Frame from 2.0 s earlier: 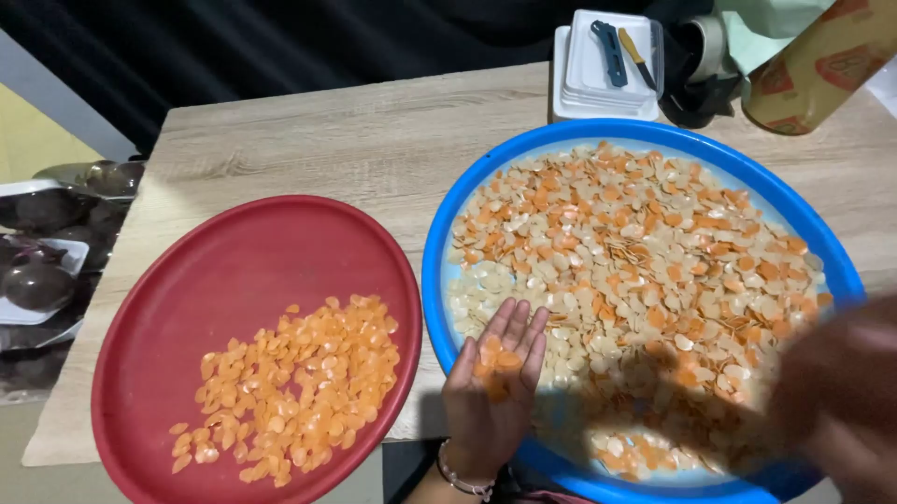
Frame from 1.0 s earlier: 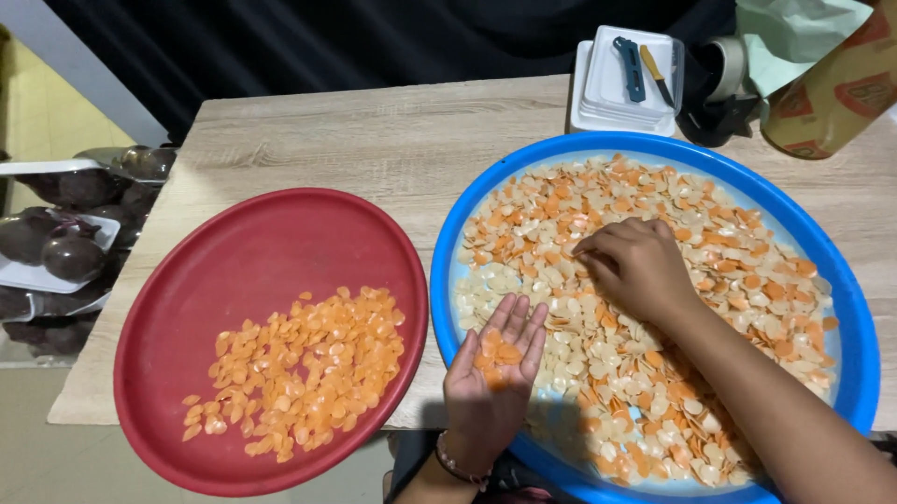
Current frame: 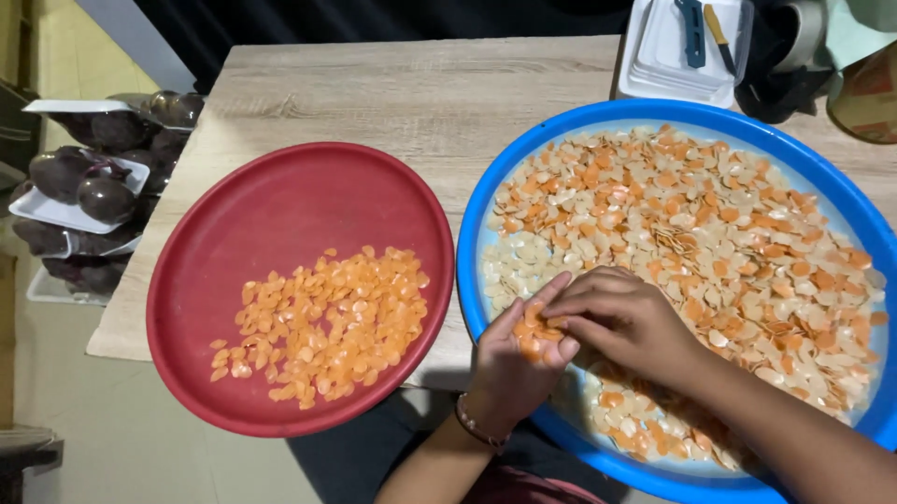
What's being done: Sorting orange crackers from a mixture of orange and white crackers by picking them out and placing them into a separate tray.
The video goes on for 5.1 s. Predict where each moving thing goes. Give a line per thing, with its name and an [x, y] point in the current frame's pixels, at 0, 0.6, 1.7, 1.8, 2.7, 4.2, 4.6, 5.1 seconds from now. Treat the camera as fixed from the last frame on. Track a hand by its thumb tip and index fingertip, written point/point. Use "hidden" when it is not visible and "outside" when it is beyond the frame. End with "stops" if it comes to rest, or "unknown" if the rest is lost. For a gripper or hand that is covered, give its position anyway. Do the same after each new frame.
handful of orange crackers: [535, 332] [523, 327] [531, 302] [522, 296] [521, 313] stops
left hand: [521, 295]/[569, 273] [507, 299]/[543, 269] [557, 291]/[564, 255] [514, 268]/[551, 239] [504, 285]/[535, 259] [523, 285]/[557, 263] stops
right hand: [560, 326]/[544, 313] [609, 277]/[589, 270] [615, 276]/[613, 285] [621, 271]/[611, 274] [621, 258]/[616, 243] [621, 225]/[610, 213] [621, 233]/[624, 227] [555, 301]/[541, 293]

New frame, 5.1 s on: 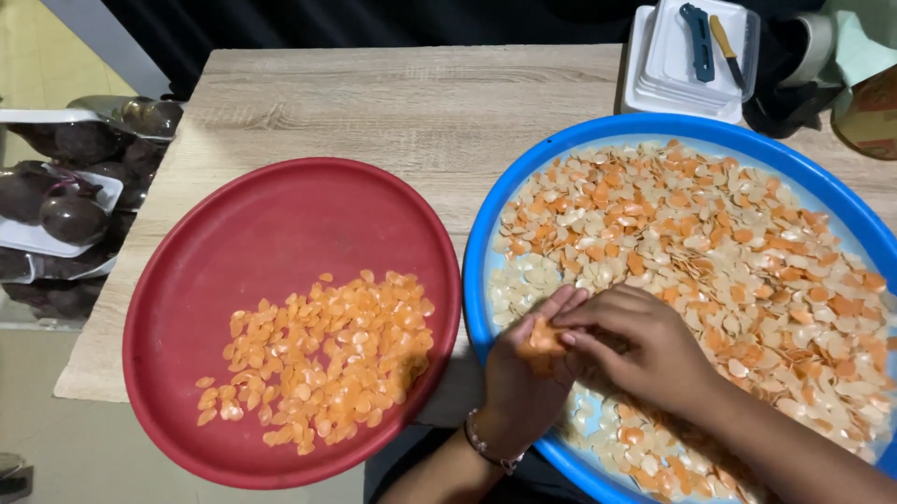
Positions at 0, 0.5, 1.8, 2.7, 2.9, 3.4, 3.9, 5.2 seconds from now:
single orange cracker: hidden hidden hidden [564, 287] [566, 315] hidden hidden hidden
left hand: [536, 311]/[567, 288] [529, 310]/[565, 283] [516, 319]/[543, 282] [515, 311]/[550, 283] [519, 316]/[550, 284] stops
right hand: [575, 333]/[560, 323] [597, 262]/[591, 248] [574, 279]/[571, 271] [582, 291]/[571, 303] [573, 310]/[552, 315] [607, 258]/[590, 254] [611, 245]/[603, 228] [611, 264]/[603, 249]

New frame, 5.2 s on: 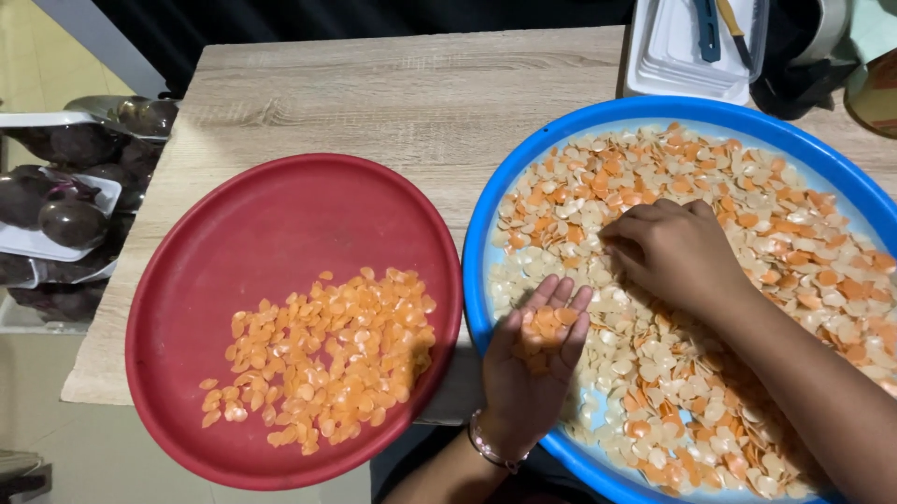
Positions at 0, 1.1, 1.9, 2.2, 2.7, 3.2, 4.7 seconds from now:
right hand: [614, 253]/[606, 238] [574, 238]/[567, 225] [581, 277]/[567, 280] [581, 280]/[561, 270] [577, 245]/[569, 233] [593, 249]/[585, 249] [568, 267]/[557, 255]

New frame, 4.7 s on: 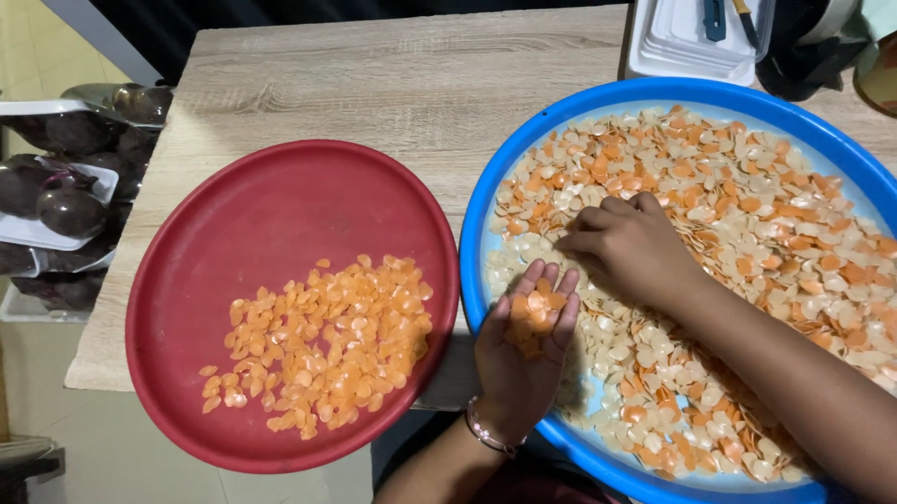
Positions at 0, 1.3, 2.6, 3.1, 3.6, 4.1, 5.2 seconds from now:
handful of orange crackers: [534, 318] [543, 318] [552, 324] [553, 323] [412, 314] [265, 370] hidden
left hand: [507, 298]/[540, 262] [522, 294]/[558, 263] [532, 291]/[577, 269] [540, 289]/[586, 260] [389, 300]/[403, 255] [233, 365]/[242, 325] [247, 368]/[225, 333]
right hand: [569, 255]/[558, 243] [688, 267]/[695, 282] [623, 256]/[603, 246] [581, 301]/[575, 297] [633, 233]/[632, 227] [670, 214]/[657, 222] [685, 245]/[684, 241]

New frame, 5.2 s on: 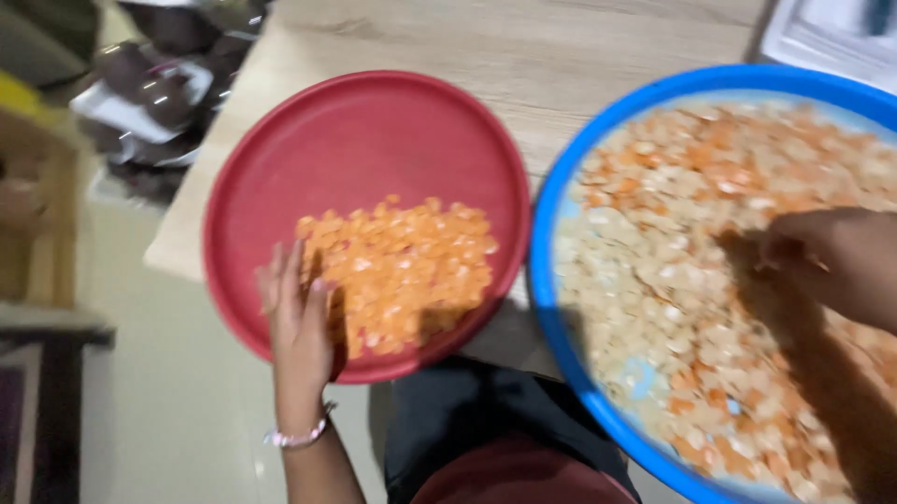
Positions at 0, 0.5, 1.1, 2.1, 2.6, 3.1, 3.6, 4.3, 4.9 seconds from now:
left hand: [315, 282]/[298, 245] [507, 306]/[543, 290] [482, 272]/[512, 226] [481, 269]/[520, 223] [482, 263]/[522, 222] [485, 265]/[522, 225] [485, 261]/[527, 226] [536, 263]/[567, 230] [610, 297]/[659, 289]
right hand: [779, 264]/[778, 259] [736, 294]/[694, 278] [616, 310]/[599, 263] [609, 273]/[588, 254] [658, 266]/[600, 251] [594, 210]/[574, 206] [601, 205]/[585, 194] [691, 242]/[684, 232] [675, 350]/[649, 337]

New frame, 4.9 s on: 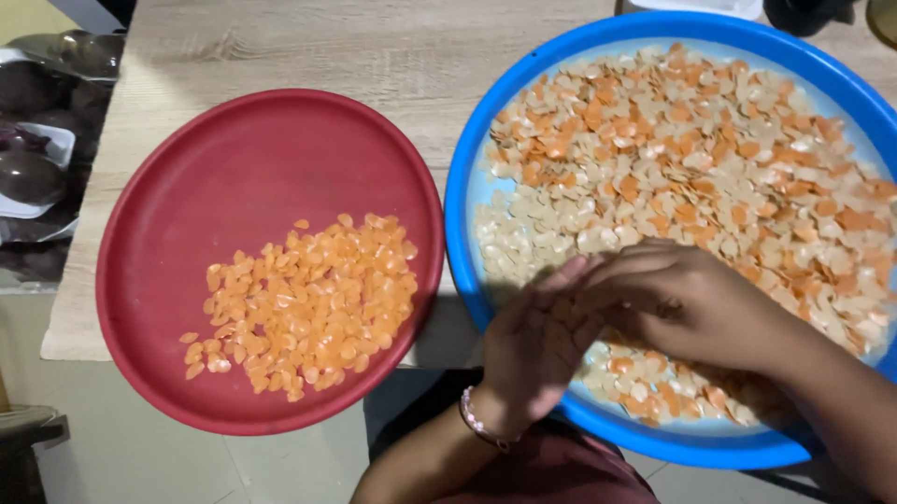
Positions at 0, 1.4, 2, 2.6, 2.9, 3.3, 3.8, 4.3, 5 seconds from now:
few orange crackers: hidden [540, 314] [551, 345] [553, 355] [549, 354] [563, 364] [549, 352] stops
left hand: [537, 278]/[581, 258] [515, 280]/[545, 246] [519, 315]/[544, 270] [519, 331]/[545, 279] [522, 333]/[544, 282] [524, 336]/[539, 287] [515, 330]/[534, 282] [523, 327]/[550, 276] [516, 336]/[539, 282]
right hand: [601, 319]/[574, 313] [633, 308]/[632, 301] [642, 369]/[630, 360] [614, 363]/[603, 352] [627, 352]/[619, 338] [619, 347]/[641, 374] [603, 336]/[624, 362] [605, 343]/[584, 328] [640, 413]/[635, 401]

